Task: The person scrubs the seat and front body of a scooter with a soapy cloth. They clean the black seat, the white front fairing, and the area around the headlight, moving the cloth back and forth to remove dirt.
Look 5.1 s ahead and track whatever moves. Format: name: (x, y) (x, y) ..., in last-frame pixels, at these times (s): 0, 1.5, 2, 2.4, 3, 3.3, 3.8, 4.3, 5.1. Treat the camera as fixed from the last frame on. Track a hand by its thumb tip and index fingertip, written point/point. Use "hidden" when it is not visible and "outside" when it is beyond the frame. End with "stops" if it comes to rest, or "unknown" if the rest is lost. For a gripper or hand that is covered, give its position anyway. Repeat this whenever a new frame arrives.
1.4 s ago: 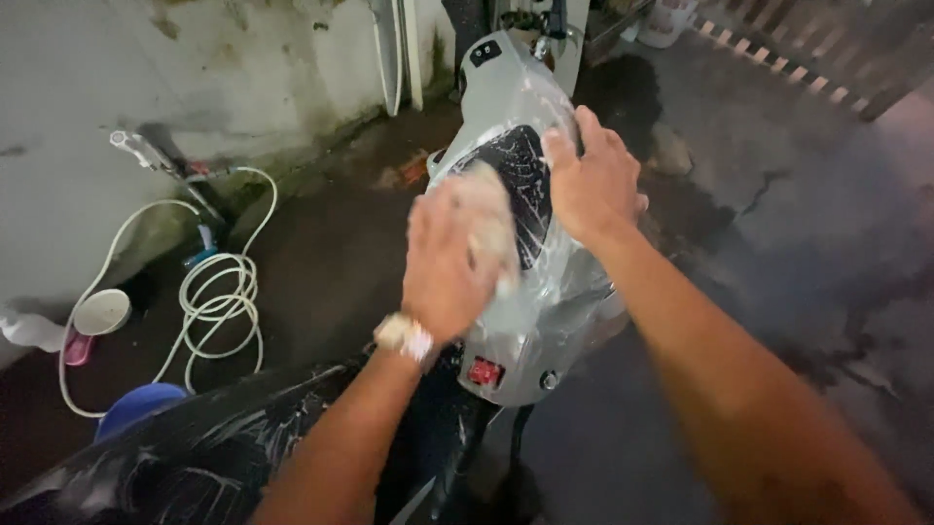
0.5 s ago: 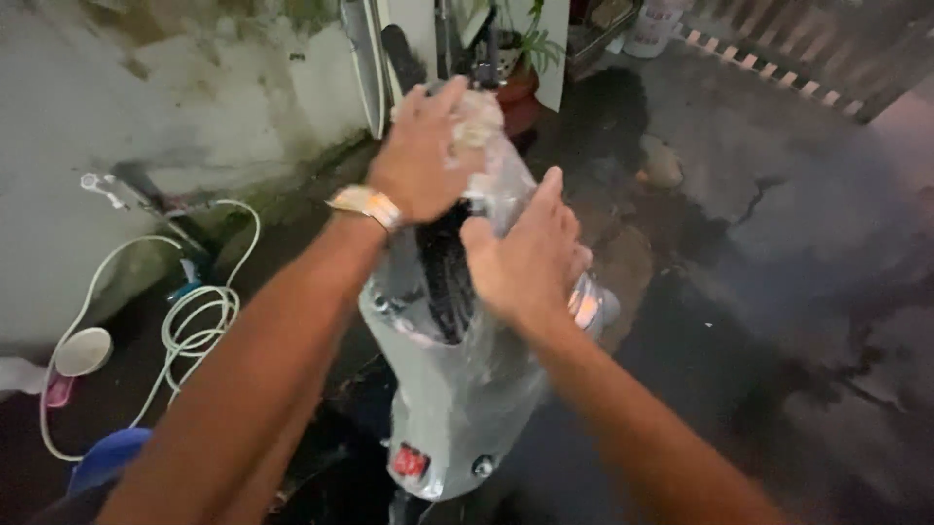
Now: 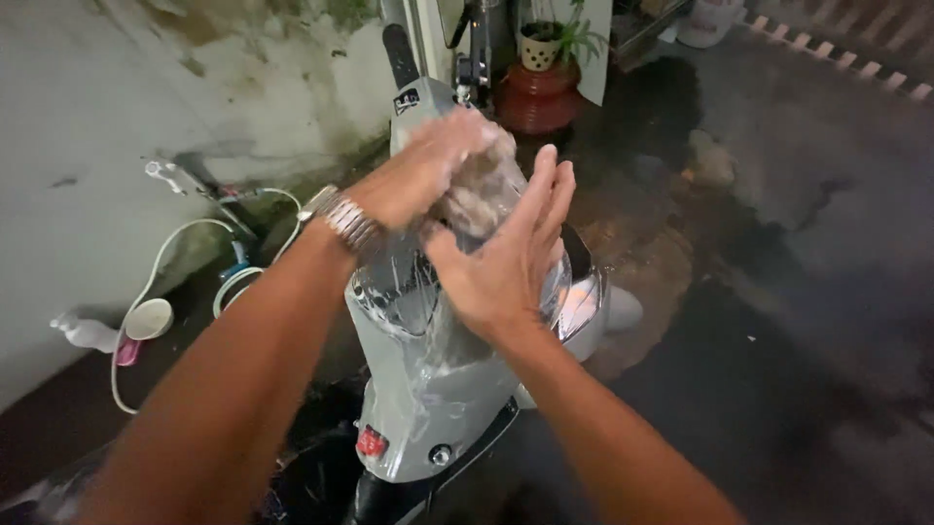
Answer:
soapy beige cloth: (479, 187) (552, 259) (478, 149) (539, 220) (537, 336) (545, 316) (500, 195) (430, 165) (398, 155)
left hand: (494, 125)/(487, 154) (463, 165)/(432, 155) (457, 158)/(428, 147) (468, 158)/(450, 168) (471, 159)/(455, 160) (462, 164)/(450, 164) (444, 158)/(419, 143) (439, 162)/(404, 104) (410, 153)/(381, 138)
right hand: (432, 230)/(548, 151) (553, 230)/(585, 220) (461, 122)/(464, 108) (548, 183)/(530, 198) (553, 333)/(579, 300) (573, 295)/(579, 266) (511, 163)/(496, 148) (402, 134)/(374, 127) (451, 173)/(465, 146)

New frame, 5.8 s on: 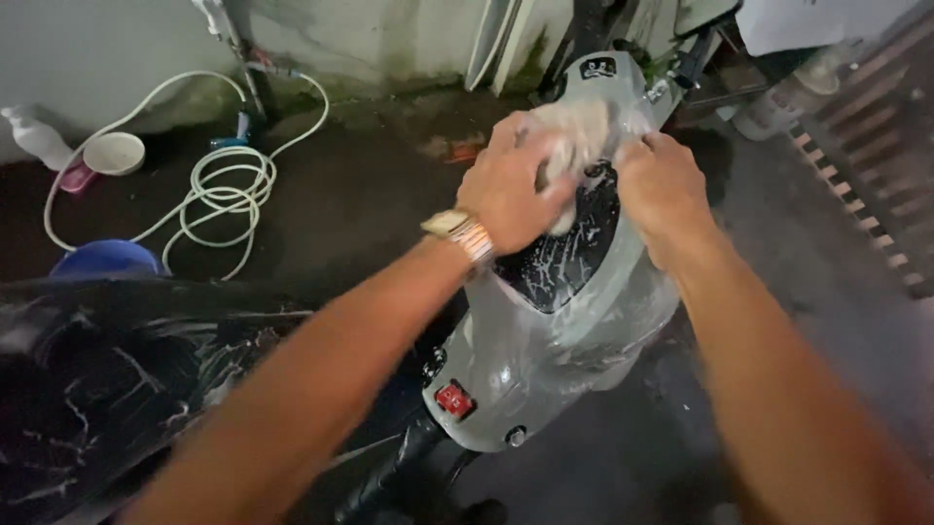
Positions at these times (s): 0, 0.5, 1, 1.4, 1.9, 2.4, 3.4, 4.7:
soapy beige cloth: (569, 149) (501, 197) (523, 297) (528, 256) (559, 155) (566, 129) (654, 285) (705, 203)
left hand: (575, 179)/(568, 149) (531, 202)/(493, 189) (538, 355)/(539, 288) (559, 293)/(540, 225) (580, 179)/(563, 122) (585, 115)/(546, 130) (667, 318)/(654, 244) (697, 211)/(636, 174)
right hand: (626, 147)/(626, 150) (626, 138)/(644, 142) (638, 149)/(635, 158) (637, 149)/(641, 159) (657, 157)/(636, 152) (661, 152)/(641, 150) (672, 173)/(689, 180) (711, 188)/(711, 140)

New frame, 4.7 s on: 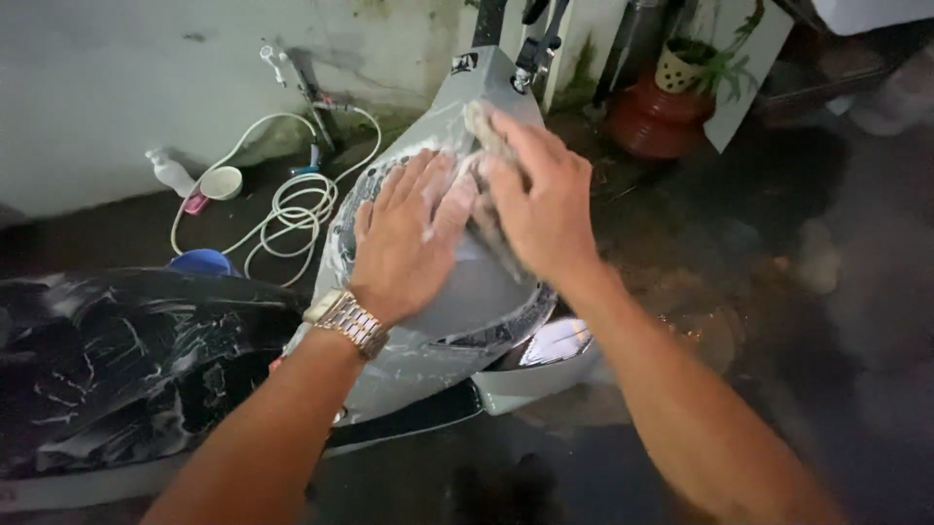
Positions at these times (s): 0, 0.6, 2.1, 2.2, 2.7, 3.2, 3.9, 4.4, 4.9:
soapy beige cloth: (492, 182) (564, 300) (536, 178) (552, 197) (616, 295) (611, 292) (551, 196) (605, 265) (606, 305)
left hand: (473, 190)/(449, 160) (500, 215)/(463, 175) (587, 362)/(584, 291) (587, 363)/(588, 288) (596, 352)/(589, 269) (594, 355)/(591, 266) (614, 349)/(584, 259) (622, 351)/(586, 260) (601, 354)/(591, 260)
right hand: (487, 165)/(486, 117) (571, 279)/(561, 251) (530, 193)/(537, 155) (543, 200)/(542, 173) (623, 288)/(631, 259) (613, 290)/(626, 266) (549, 208)/(540, 181) (607, 259)/(608, 253) (611, 302)/(606, 275)

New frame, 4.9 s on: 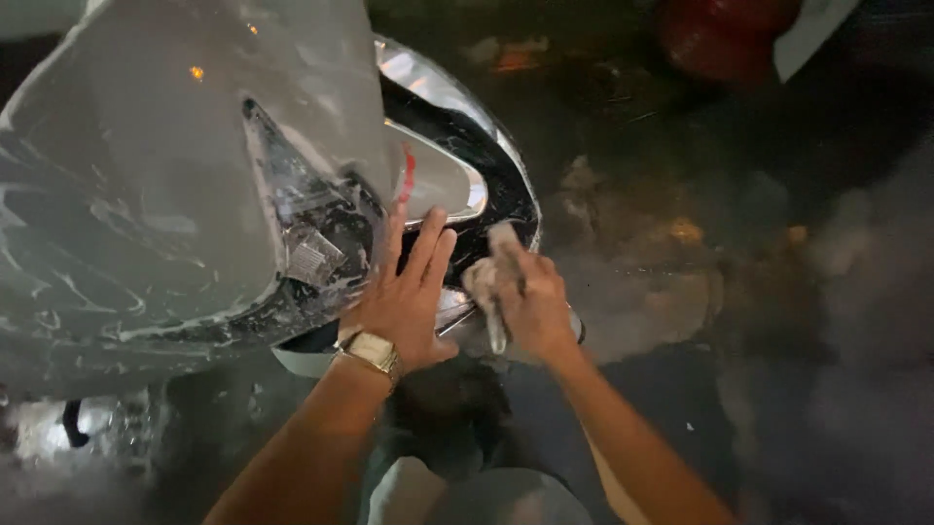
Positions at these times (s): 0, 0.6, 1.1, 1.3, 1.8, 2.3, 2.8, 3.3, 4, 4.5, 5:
soapy beige cloth: (493, 280) (375, 344) (410, 351) (456, 341) (413, 333) (435, 321) (92, 162) (115, 61) (318, 171) (172, 280) outside
left hand: (455, 345)/(453, 229) (277, 414)/(277, 365) (344, 339)/(303, 332) (359, 332)/(317, 330) (368, 321)/(338, 336) (370, 315)/(340, 334) outside outside outside outside/(2, 78) outside
right hand: (501, 277)/(505, 241) (386, 341)/(392, 319) (415, 355)/(437, 320) (456, 344)/(483, 320) (395, 338)/(424, 308) (435, 322)/(453, 305) (101, 196)/(126, 189) (61, 30)/outside (325, 152)/(356, 87) (134, 338)/(141, 258) outside

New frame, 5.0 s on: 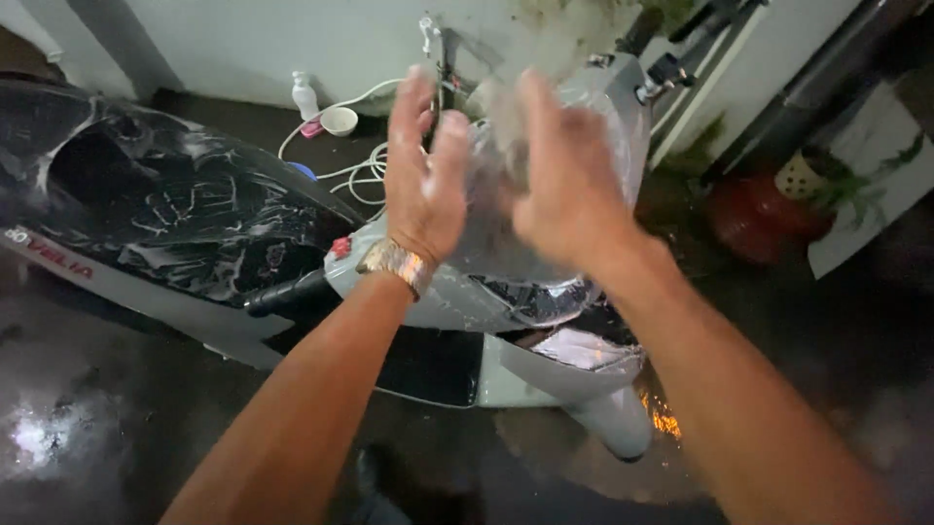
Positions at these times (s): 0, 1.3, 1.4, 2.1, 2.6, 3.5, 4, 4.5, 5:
soapy beige cloth: (504, 139) (470, 273) (475, 284) (423, 246) (418, 217) (588, 108) (594, 108) (464, 154) (401, 221)
left hand: (451, 120)/(416, 68) (510, 295)/(436, 250) (519, 303)/(450, 263) (453, 262)/(400, 209) (425, 183)/(412, 223) (610, 123)/(597, 90) (592, 99)/(568, 87) (457, 143)/(456, 138) (406, 257)/(406, 201)
right hand: (502, 186)/(512, 127) (518, 146)/(523, 137) (519, 147)/(525, 135) (520, 147)/(525, 134) (519, 150)/(528, 126) (509, 147)/(613, 129) (507, 146)/(624, 116) (520, 151)/(612, 123) (516, 140)/(591, 108)

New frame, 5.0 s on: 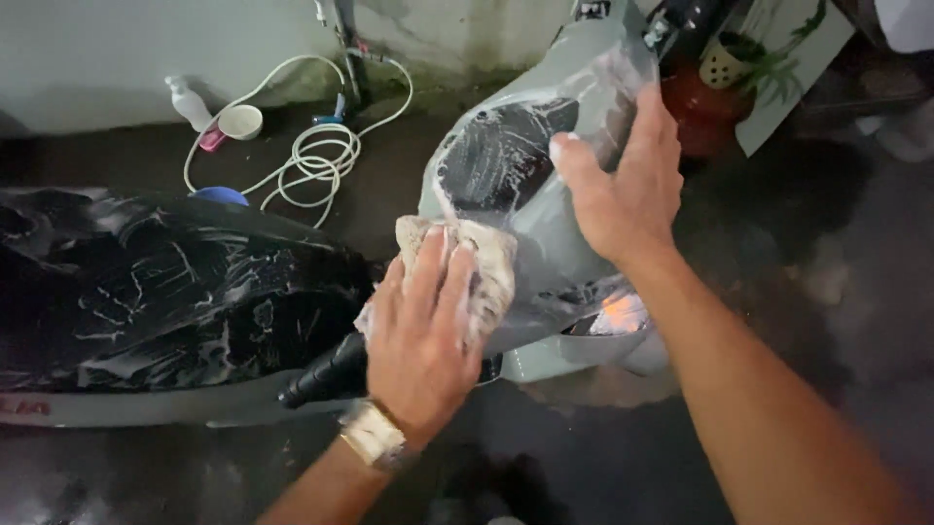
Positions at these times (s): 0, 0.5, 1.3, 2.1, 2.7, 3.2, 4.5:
soapy beige cloth: (464, 271) (678, 150) (652, 176) (645, 288) (659, 315) (627, 336) (687, 278)
left hand: (484, 309)/(464, 247) (729, 199)/(633, 96) (647, 178)/(591, 121) (676, 145)/(582, 109) (639, 148)/(562, 117) (646, 146)/(579, 110) (625, 138)/(566, 114)
right hand: (566, 143)/(631, 82) (729, 82)/(708, 103) (662, 157)/(663, 122) (667, 281)/(665, 251) (679, 302)/(669, 288) (634, 308)/(625, 289) (702, 243)/(676, 287)

